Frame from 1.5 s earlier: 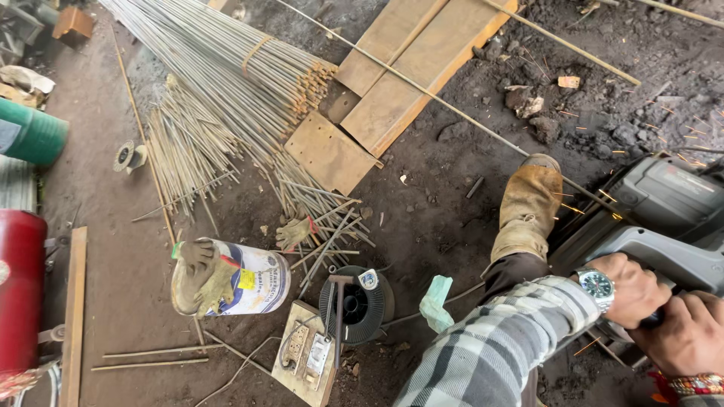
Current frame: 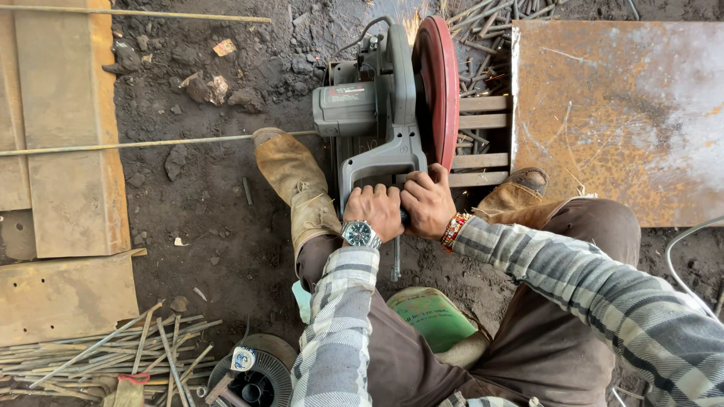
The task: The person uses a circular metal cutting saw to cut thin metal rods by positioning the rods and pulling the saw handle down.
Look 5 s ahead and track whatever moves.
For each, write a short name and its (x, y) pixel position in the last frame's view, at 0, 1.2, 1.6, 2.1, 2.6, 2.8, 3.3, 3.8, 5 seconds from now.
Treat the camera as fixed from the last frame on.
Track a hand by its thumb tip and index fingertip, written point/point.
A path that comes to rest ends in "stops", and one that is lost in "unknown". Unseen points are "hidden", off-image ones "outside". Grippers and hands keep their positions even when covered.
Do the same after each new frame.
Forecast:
grey chop saw with red blade guard: (394, 107) (398, 111) (398, 109) (400, 109) (400, 107) (400, 109) (400, 112) (399, 107) (424, 63)
left hand: (393, 220)/(387, 203) (395, 220)/(389, 205) (395, 218)/(389, 206) (393, 218)/(388, 206) (393, 219)/(388, 206) (394, 218)/(389, 205) (392, 219)/(388, 208) (395, 227)/(388, 210) (343, 34)/outside
right hand: (397, 218)/(406, 199) (403, 216)/(405, 200) (401, 217)/(403, 199) (400, 219)/(404, 200) (402, 215)/(403, 198) (402, 215)/(404, 201) (400, 218)/(403, 201) (402, 218)/(399, 203) (398, 294)/(396, 261)

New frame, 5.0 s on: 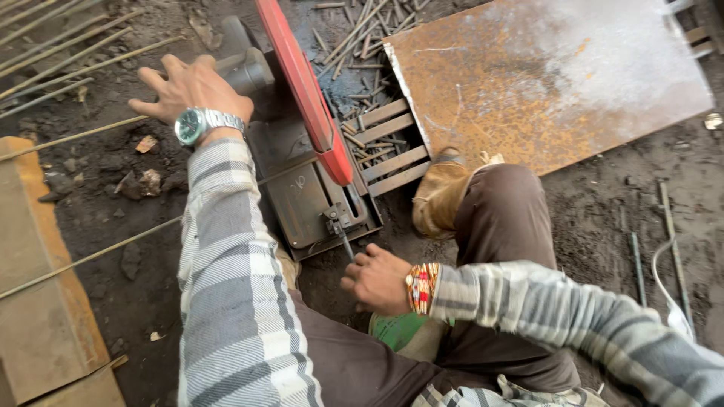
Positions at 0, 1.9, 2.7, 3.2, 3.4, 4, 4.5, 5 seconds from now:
grey chop saw with red blade guard: (288, 113) (237, 162) stops
left hand: (232, 111)/(212, 76) (241, 140)/(196, 119) (386, 272)/(377, 252) (393, 274)/(383, 251) (391, 272)/(382, 250) (395, 264)/(380, 244) (407, 253)/(395, 229) (402, 250)/(392, 234)
right hand: (363, 312)/(351, 282) (381, 226)/(378, 198) (392, 234)/(390, 203) (394, 243)/(387, 218) (390, 244)/(385, 218) (388, 249)/(378, 223) (394, 238)/(388, 211) (395, 240)/(389, 213)

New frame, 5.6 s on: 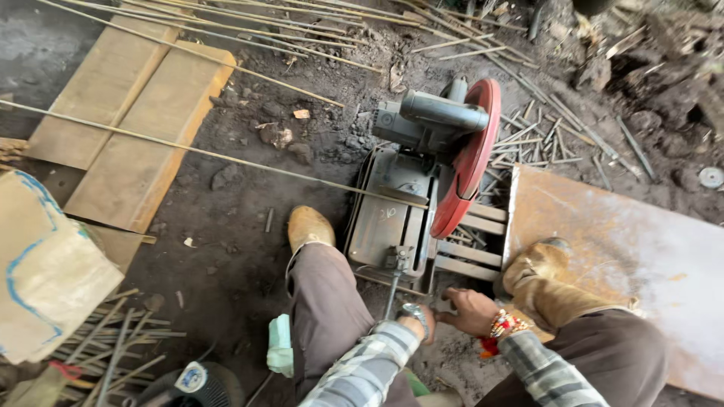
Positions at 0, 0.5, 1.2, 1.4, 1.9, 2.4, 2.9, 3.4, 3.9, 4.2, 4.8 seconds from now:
left hand: (430, 338)/(430, 319) (428, 340)/(431, 318) (426, 332)/(425, 310) (427, 332)/(424, 310) (427, 278)/(432, 263) (422, 313)/(423, 295) (427, 321)/(432, 301) (438, 293)/(442, 284) (440, 296)/(442, 286) stops
right hand: (439, 318)/(447, 296) (434, 316)/(440, 292) (432, 311)/(440, 290) (433, 308)/(438, 287) (442, 307)/(448, 291) (439, 328)/(445, 307) (438, 327)/(443, 304) (450, 303)/(450, 283) stops

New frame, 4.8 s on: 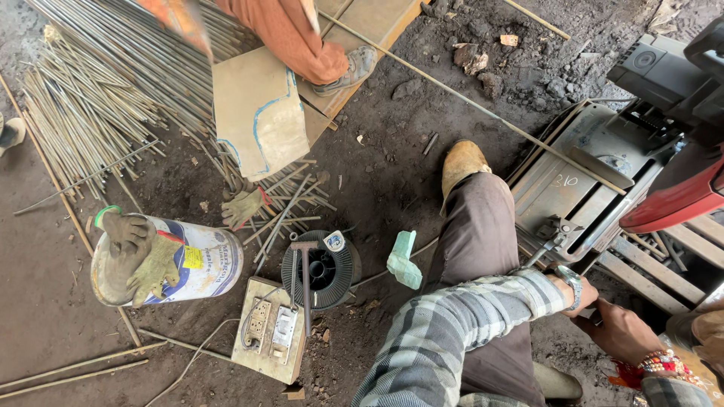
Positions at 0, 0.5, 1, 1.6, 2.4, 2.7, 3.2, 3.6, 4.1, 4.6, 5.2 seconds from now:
left hand: (569, 311)/(575, 302) (568, 310)/(573, 302) (564, 325)/(577, 314) (545, 324)/(559, 309) (542, 327)/(557, 312) (542, 329)/(557, 311) (538, 326)/(554, 311) (539, 324)/(551, 310) (539, 323)/(552, 308) (537, 325)/(550, 308) (532, 323)/(550, 311)
right hand: (585, 322)/(594, 307) (578, 326)/(589, 309) (571, 335)/(587, 324) (555, 333)/(574, 320) (554, 337)/(573, 326) (553, 336)/(572, 325) (551, 334)/(571, 327) (551, 333)/(571, 326) (553, 334)/(568, 317) (548, 331)/(568, 322) (546, 331)/(564, 325)

